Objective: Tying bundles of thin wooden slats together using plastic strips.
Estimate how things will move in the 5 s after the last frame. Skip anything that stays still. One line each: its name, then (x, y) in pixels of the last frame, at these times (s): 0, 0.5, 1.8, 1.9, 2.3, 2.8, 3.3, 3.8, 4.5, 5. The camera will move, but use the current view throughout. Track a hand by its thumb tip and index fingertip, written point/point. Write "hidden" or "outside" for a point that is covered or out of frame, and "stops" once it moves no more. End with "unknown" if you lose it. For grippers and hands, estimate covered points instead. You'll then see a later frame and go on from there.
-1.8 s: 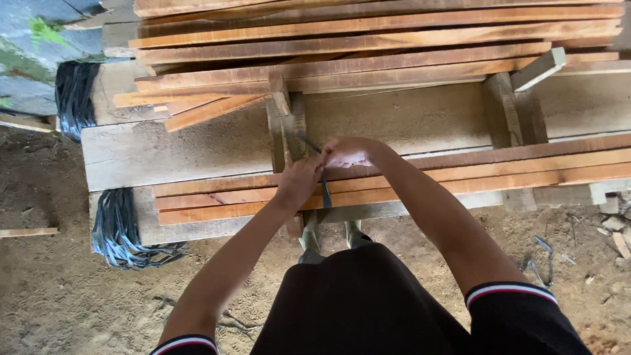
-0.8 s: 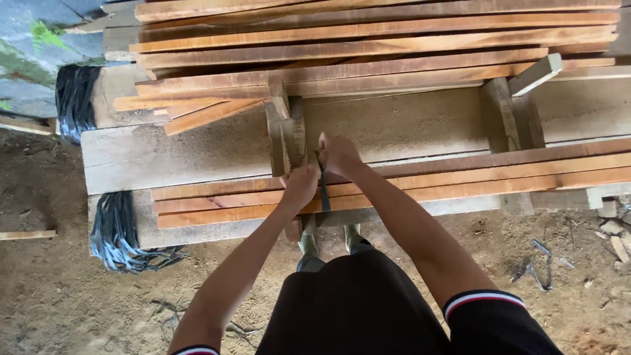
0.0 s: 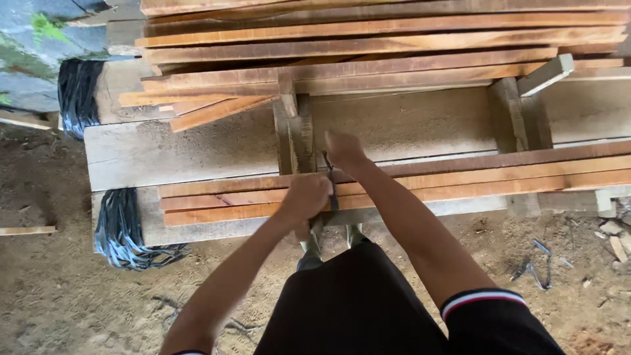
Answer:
bundle of wooden slats: (409, 182) (407, 187) (411, 179) (422, 176) (427, 190) (426, 183) (424, 187) (428, 180) (442, 197) (442, 197)
dark plastic strip: (331, 181) (344, 184) stops
dark plastic strip: hidden hidden hidden hidden hidden hidden hidden (155, 214) (284, 226) (352, 186)
left hand: (326, 180)/(329, 187) (271, 228)/(257, 173) (275, 221)/(259, 175) (268, 222)/(260, 179) (220, 222)/(197, 180) (220, 212)/(197, 174) (166, 194)/(143, 185) (133, 180)/(146, 191) (273, 210)/(264, 195) (317, 169)/(310, 167)
right hand: (334, 145)/(335, 147) (334, 208)/(344, 166) (344, 178)/(364, 151) (349, 169)/(371, 147) (241, 191)/(251, 162) (224, 200)/(237, 166) (217, 215)/(229, 168) (218, 210)/(230, 164) (299, 242)/(305, 251) (438, 219)/(441, 213)

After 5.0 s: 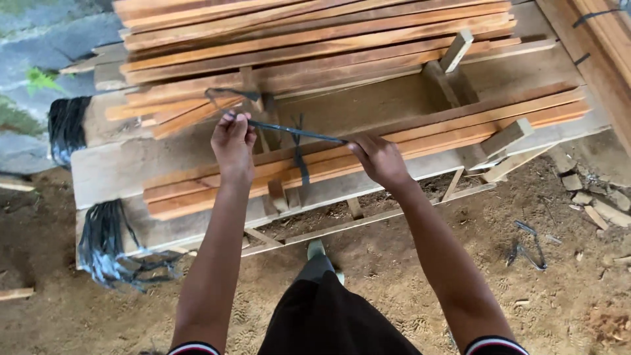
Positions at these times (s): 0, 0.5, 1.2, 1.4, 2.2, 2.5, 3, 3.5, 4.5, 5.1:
bundle of wooden slats: (371, 150) (371, 150) (371, 150) (371, 150) (343, 145) (348, 141) (346, 141) (355, 131) stops
dark plastic strip: (271, 126) (323, 109) (349, 82) (369, 67) (376, 101) (389, 101) (431, 96) (395, 111) (390, 116) (414, 145)
left hand: (239, 114)/(233, 114) (253, 90)/(254, 97) (344, 77)/(341, 81) (385, 118)/(355, 105) (382, 158)/(368, 126) (385, 158)/(371, 126) (383, 160)/(371, 127) (384, 154)/(385, 123) (388, 171)/(383, 164) (417, 162)/(429, 152)
right hand: (349, 145)/(353, 144) (405, 123)/(408, 123) (389, 85)/(392, 88) (408, 80)/(412, 89) (396, 105)/(399, 112) (406, 93)/(405, 100) (433, 65)/(437, 68) (402, 112)/(399, 113) (399, 109)/(401, 116) (409, 105)/(411, 107)

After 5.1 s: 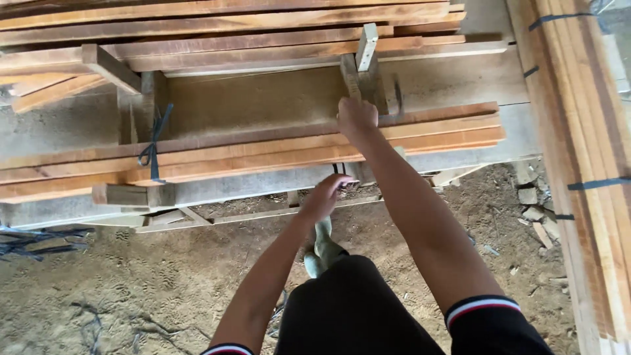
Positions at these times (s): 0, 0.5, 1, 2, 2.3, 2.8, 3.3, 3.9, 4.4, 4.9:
dark plastic strip: (339, 167) (343, 169) (357, 130) (326, 134) (326, 140) (327, 138) (331, 132) (331, 134) (331, 135) (327, 131)
left hand: (337, 188)/(352, 179) (335, 194)/(353, 182) (343, 157)/(347, 150) (322, 107)/(320, 117) (321, 104)/(318, 115) (328, 103)/(321, 109) (336, 110)/(332, 110) (340, 114)/(330, 117) (330, 113)/(331, 125) (332, 107)/(331, 132)
right hand: (343, 118)/(347, 119) (357, 162)/(349, 154) (355, 106)/(344, 105) (331, 102)/(333, 102) (339, 104)/(337, 111) (336, 104)/(340, 109) (336, 107)/(337, 106) (336, 102)/(333, 107) (344, 112)/(347, 116) (344, 107)/(339, 106)

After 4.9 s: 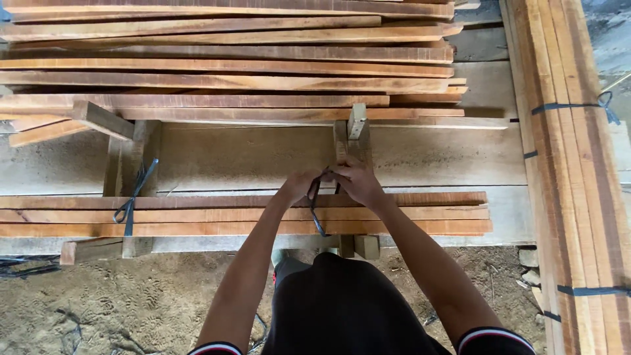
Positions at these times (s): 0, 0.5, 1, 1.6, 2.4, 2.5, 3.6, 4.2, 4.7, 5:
dark plastic strip: (314, 194) (324, 187) (327, 184) (327, 186) (322, 187) (323, 187) (332, 193) stops
left hand: (322, 169)/(319, 194) (322, 167)/(321, 174) (324, 170)/(326, 169) (325, 163)/(326, 166) (307, 175)/(304, 183) (308, 167)/(306, 175) (307, 159)/(308, 161) (296, 176)/(301, 182) (310, 184)/(318, 184) (312, 173)/(324, 178)
right hand: (334, 173)/(329, 170) (336, 170)/(329, 165) (328, 162)/(335, 168) (326, 157)/(328, 157) (334, 162)/(341, 172) (333, 164)/(340, 173) (333, 161)/(337, 168) (339, 154)/(351, 144) (331, 174)/(335, 178) (334, 169)/(335, 170)

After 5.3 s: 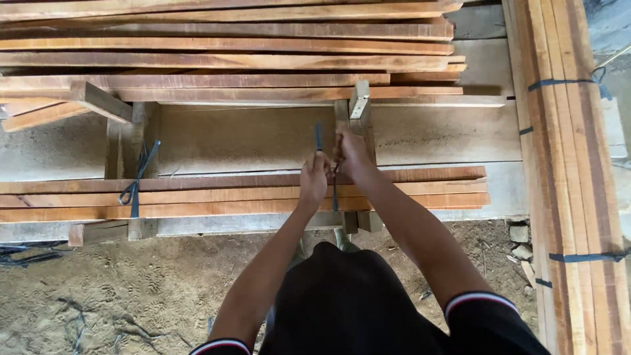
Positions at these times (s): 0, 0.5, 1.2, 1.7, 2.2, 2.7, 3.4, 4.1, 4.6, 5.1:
dark plastic strip: (334, 182) (330, 179) (325, 181) (325, 177) (329, 180) (328, 179) stops
left hand: (322, 149)/(326, 168) (319, 171)/(324, 183) (318, 170)/(321, 185) (311, 182)/(302, 163) (321, 156)/(327, 161) (321, 165)/(325, 186) (315, 162)/(316, 177) (321, 177)/(319, 196) (311, 162)/(307, 178) (322, 173)/(318, 191)
right hand: (340, 129)/(341, 143) (330, 130)/(332, 141) (305, 152)/(311, 158) (325, 137)/(323, 149) (340, 133)/(337, 147) (310, 144)/(320, 156) (317, 131)/(323, 147) (303, 156)/(309, 167) (305, 134)/(312, 148) (297, 149)/(307, 159)

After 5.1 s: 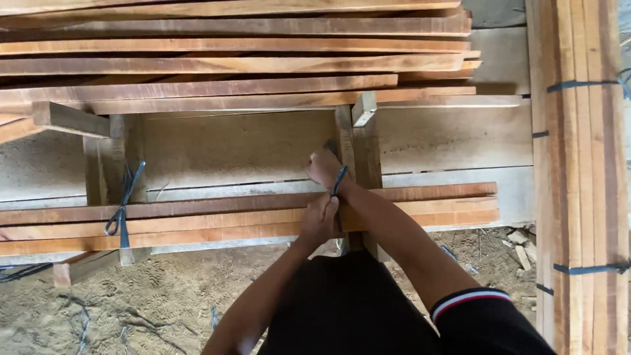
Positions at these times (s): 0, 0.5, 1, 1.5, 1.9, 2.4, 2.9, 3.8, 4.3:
dark plastic strip: (336, 194) (336, 195) (336, 197) (341, 192) (338, 188) (345, 195) (343, 186) (350, 187) (353, 190)
left hand: (337, 193)/(332, 210) (331, 182)/(330, 200) (336, 192)/(335, 212) (343, 185)/(339, 206) (342, 189)/(339, 193) (323, 164)/(333, 173) (328, 184)/(330, 174) (343, 177)/(345, 183) (355, 192)/(352, 178)
right hand: (305, 159)/(317, 168) (319, 147)/(323, 158) (312, 148)/(325, 164) (312, 158)/(312, 164) (338, 133)/(346, 146) (355, 197)/(353, 202) (349, 201)/(343, 190) (370, 185)/(368, 196) (363, 170)/(369, 188)

